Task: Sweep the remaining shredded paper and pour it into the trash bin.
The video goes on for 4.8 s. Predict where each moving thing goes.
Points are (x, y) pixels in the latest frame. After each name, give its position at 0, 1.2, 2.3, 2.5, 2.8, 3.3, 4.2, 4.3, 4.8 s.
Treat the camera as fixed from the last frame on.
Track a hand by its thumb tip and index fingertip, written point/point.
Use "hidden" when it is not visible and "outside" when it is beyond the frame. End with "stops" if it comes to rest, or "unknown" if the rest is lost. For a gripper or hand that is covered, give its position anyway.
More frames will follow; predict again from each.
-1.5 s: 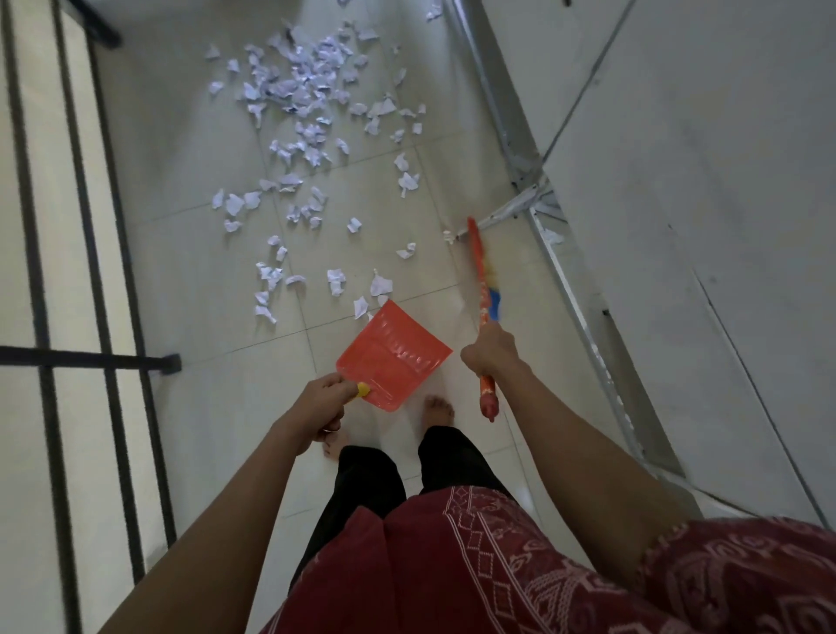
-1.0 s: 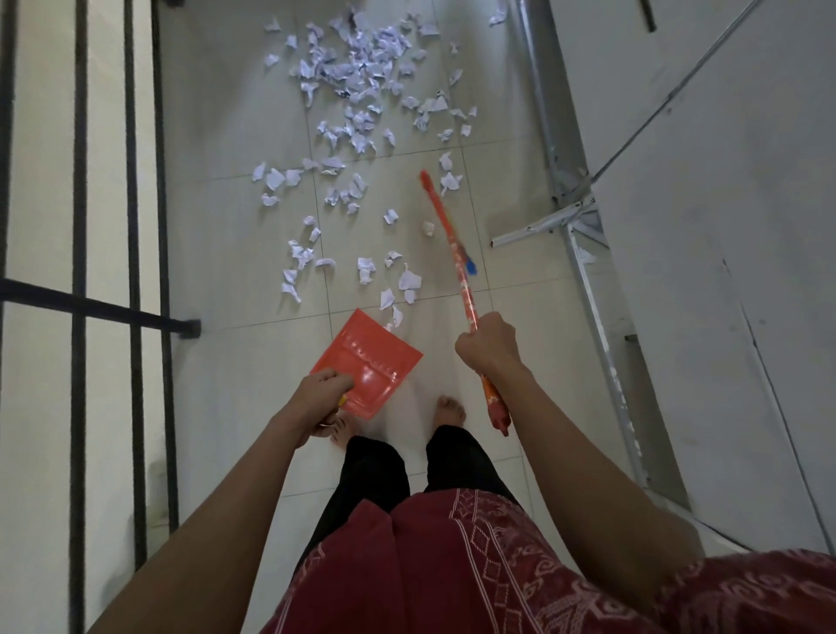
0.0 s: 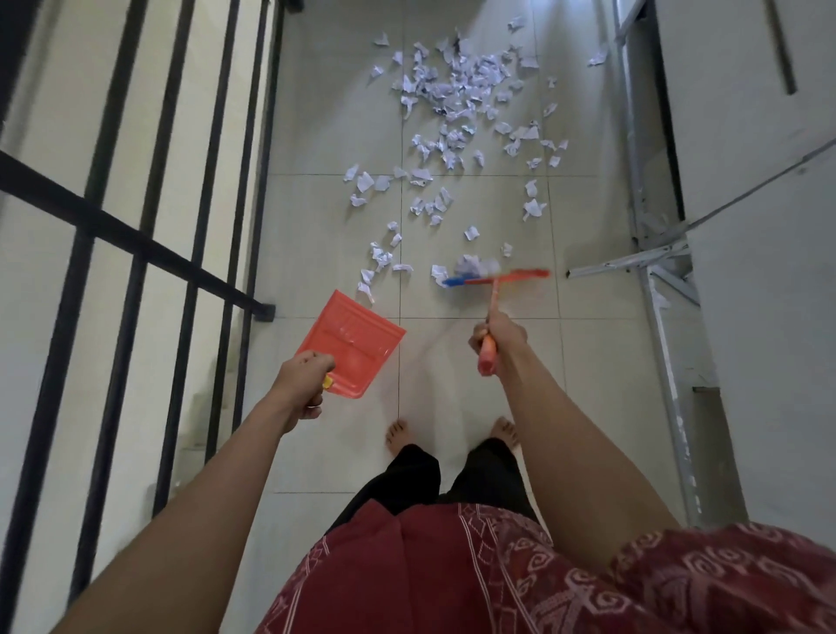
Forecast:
red dustpan with yellow handle: (350, 345) (331, 272) (340, 154) (345, 150) (346, 134) (329, 141) (378, 165) (386, 164) (416, 126)
orange broom with multicolored bristles: (494, 301) (402, 192) (409, 111) (434, 108) (428, 137) (449, 143) (476, 152) (482, 146) (507, 117)
left hand: (331, 366)/(331, 368) (304, 286)/(305, 287) (316, 169)/(314, 166) (324, 159)/(324, 159) (317, 154)/(318, 154) (305, 148)/(310, 147) (358, 154)/(360, 149) (363, 154)/(364, 148) (383, 136)/(384, 134)
right hand: (487, 319)/(489, 323) (432, 222)/(433, 224) (434, 158)/(433, 164) (454, 171)/(446, 178) (485, 212)/(477, 217) (500, 195)/(499, 200) (502, 192)/(499, 195) (499, 187)/(496, 189) (506, 207)/(511, 208)

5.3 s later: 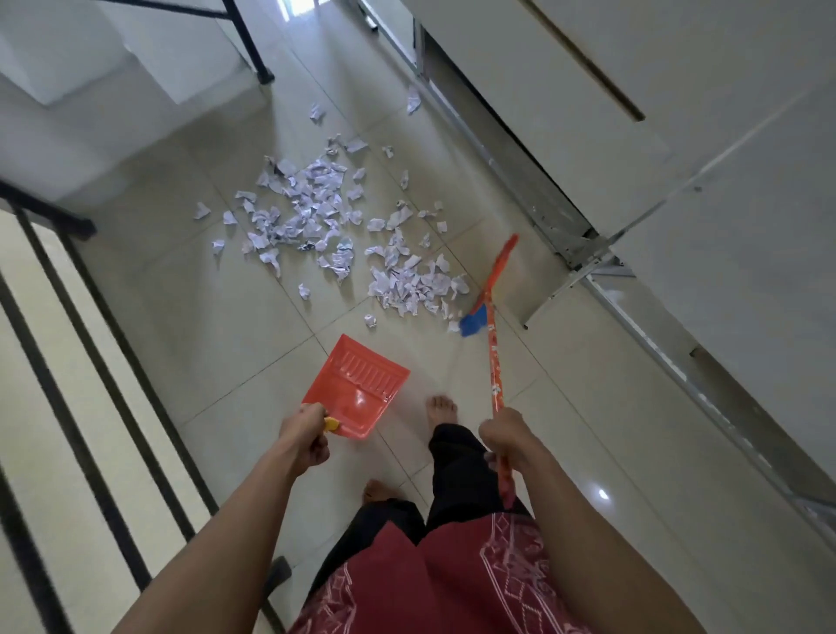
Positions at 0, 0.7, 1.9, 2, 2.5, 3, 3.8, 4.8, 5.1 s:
red dustpan with yellow handle: (354, 387) (315, 313) (284, 323) (273, 335) (247, 430) (254, 383) (240, 313) (251, 262) (227, 267)
orange broom with multicolored bristles: (492, 346) (432, 293) (411, 321) (415, 345) (387, 396) (289, 389) (346, 197) (290, 241) (264, 214)
pile of shredded white paper: (346, 235) (346, 235) (289, 316) (279, 330) (253, 425) (255, 380) (243, 310) (253, 254) (228, 256)
left hand: (321, 422)/(325, 419) (268, 340)/(267, 334) (235, 359)/(233, 361) (221, 379)/(218, 383) (191, 477)/(188, 481) (214, 424)/(214, 422) (224, 343)/(220, 344) (227, 300)/(226, 296) (198, 321)/(201, 314)
right hand: (490, 435)/(504, 425) (432, 338)/(440, 336) (430, 419)/(439, 415) (432, 429)/(438, 431) (413, 464)/(415, 470) (346, 466)/(347, 478) (383, 259)/(390, 253) (364, 280)/(368, 287) (332, 269)/(339, 274)

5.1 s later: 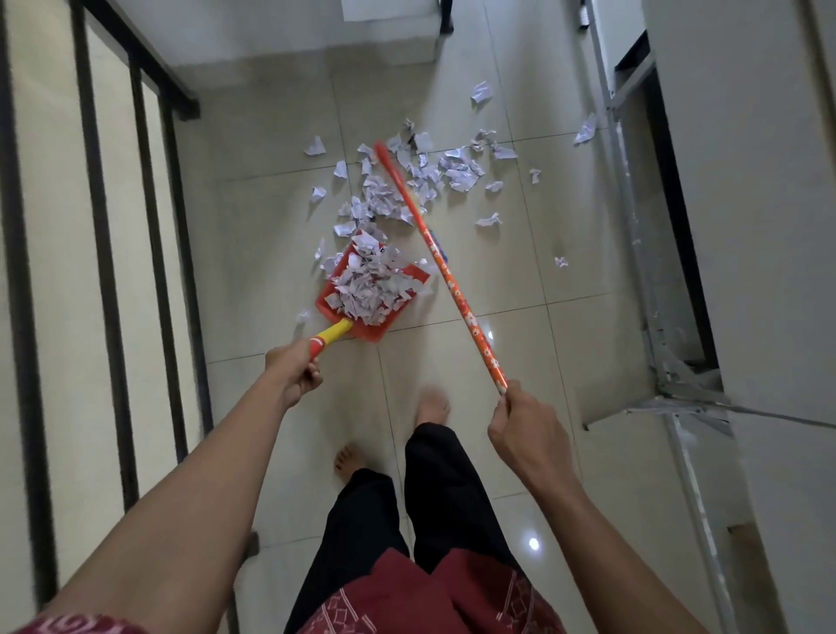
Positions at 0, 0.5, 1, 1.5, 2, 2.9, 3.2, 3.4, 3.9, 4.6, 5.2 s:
red dustpan with yellow handle: (366, 295) (290, 349) (226, 393) (270, 322) (304, 281) (313, 268) (297, 269) (303, 272) (359, 337) (582, 539) outside
orange broom with multicolored bristles: (451, 281) (352, 273) (273, 295) (334, 250) (383, 257) (400, 249) (432, 276) (440, 316) (492, 433) outside outside
pile of shredded white paper: (372, 284) (296, 336) (235, 381) (277, 312) (314, 272) (319, 256) (303, 255) (310, 259) (368, 325) (601, 536) outside
left hand: (314, 349)/(317, 336) (226, 442)/(231, 446) (169, 460)/(176, 465) (226, 373)/(224, 376) (272, 314)/(263, 314) (258, 317)/(258, 317) (231, 323)/(231, 325) (238, 331)/(234, 333) (277, 391)/(271, 393) (474, 537)/(454, 539) outside
right hand: (508, 395)/(507, 396) (407, 350)/(404, 359) (308, 361)/(314, 357) (370, 356)/(370, 365) (432, 337)/(428, 336) (425, 374)/(423, 381) (435, 397)/(424, 395) (437, 424)/(423, 430) (471, 534)/(458, 532) outside outside

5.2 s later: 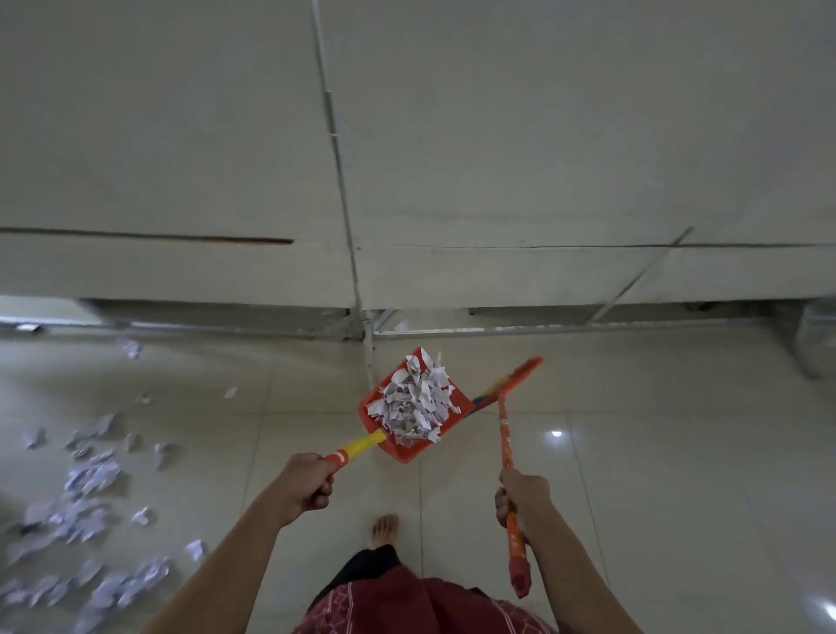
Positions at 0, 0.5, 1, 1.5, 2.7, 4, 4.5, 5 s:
red dustpan with yellow handle: (410, 410) (503, 381) (650, 386) (777, 400) outside outside outside outside
orange broom with multicolored bristles: (506, 438) (603, 465) (750, 495) outside outside outside outside outside
pile of shredded white paper: (415, 399) (512, 375) (658, 381) (790, 398) outside outside outside outside
left hand: (345, 461)/(334, 473) (440, 395)/(431, 399) (581, 387)/(572, 386) (709, 396)/(701, 394) outside outside outside outside
right hand: (504, 488)/(501, 486) (587, 505)/(584, 506) (725, 523)/(718, 522) outside outside outside outside outside

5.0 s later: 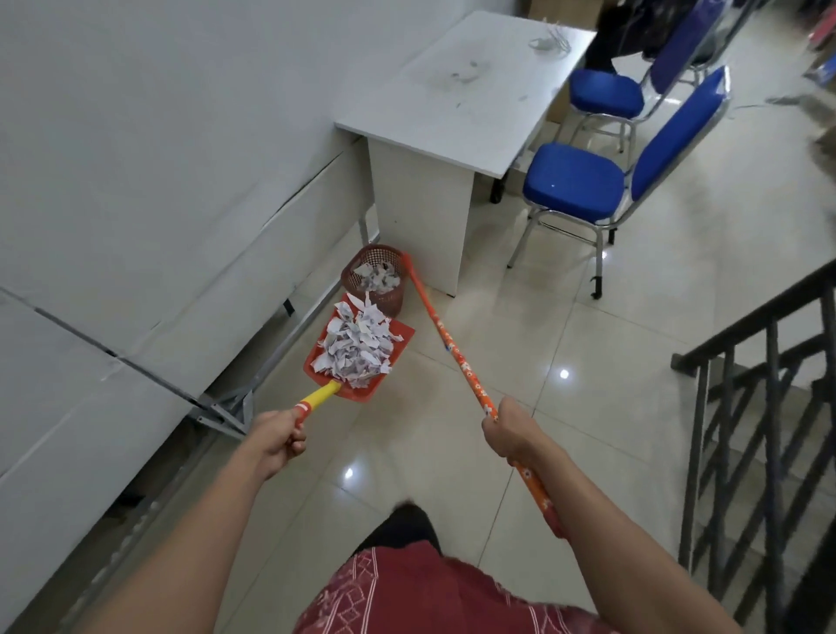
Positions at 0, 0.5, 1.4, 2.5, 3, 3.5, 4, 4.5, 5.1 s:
red dustpan with yellow handle: (355, 353) (357, 263) (407, 197) (395, 176) (399, 173) (397, 174) (405, 182) (406, 168) (409, 161)
orange broom with multicolored bristles: (465, 366) (470, 257) (497, 176) (485, 180) (484, 182) (483, 187) (482, 189) (486, 188) (491, 187)
pile of shredded white paper: (357, 342) (340, 289) (345, 259) (346, 252) (350, 250) (350, 247) (372, 258) (376, 252) (387, 264)
left hand: (306, 414)/(303, 414) (319, 322)/(316, 322) (393, 238)/(396, 241) (395, 211)/(386, 216) (401, 207)/(391, 212) (420, 222)/(396, 212) (433, 236)/(409, 218) (439, 236)/(416, 212) (443, 234)/(419, 208)
right hand: (491, 417)/(496, 420) (502, 299)/(504, 300) (532, 197)/(532, 201) (518, 197)/(521, 199) (517, 199)/(520, 202) (514, 206)/(516, 208) (514, 208)/(516, 209) (514, 208)/(516, 209) (522, 208)/(522, 209)

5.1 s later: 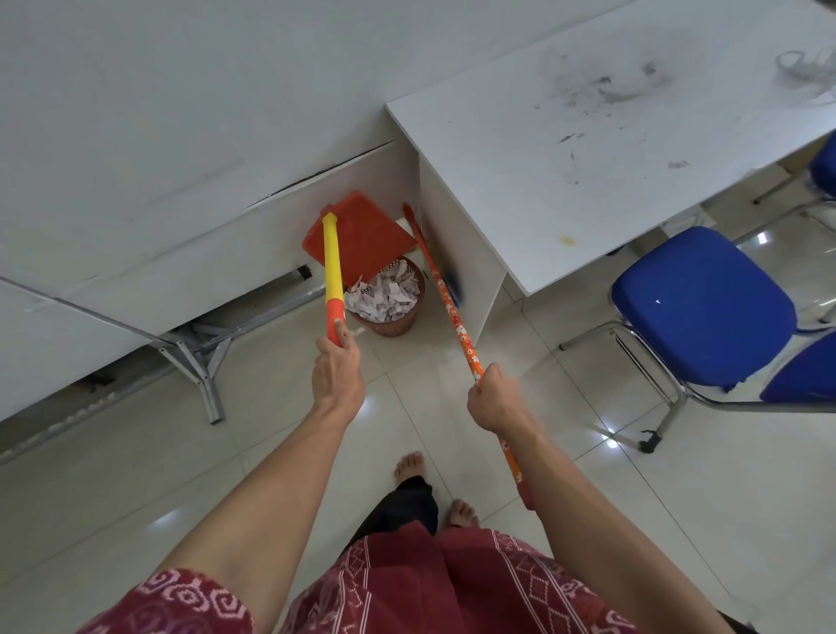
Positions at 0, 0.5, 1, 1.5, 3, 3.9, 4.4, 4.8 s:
red dustpan with yellow handle: (354, 244) (339, 231) (304, 261) (299, 287) (293, 281) (217, 400) (261, 400) (272, 405)
orange broom with multicolored bristles: (460, 329) (458, 323) (451, 343) (425, 355) (427, 346) (319, 370) (317, 349) (304, 360)
left hand: (344, 368)/(331, 318) (326, 363)/(307, 314) (307, 385)/(279, 355) (316, 393)/(289, 368) (312, 379)/(287, 360) (208, 465)/(203, 449) (232, 434)/(222, 436) (219, 445)/(220, 436)
right hand: (480, 386)/(482, 386) (480, 384)/(482, 388) (476, 403)/(477, 425) (449, 412)/(447, 432) (456, 417)/(456, 438) (378, 437)/(384, 443) (357, 401)/(366, 406) (349, 396)/(353, 395)

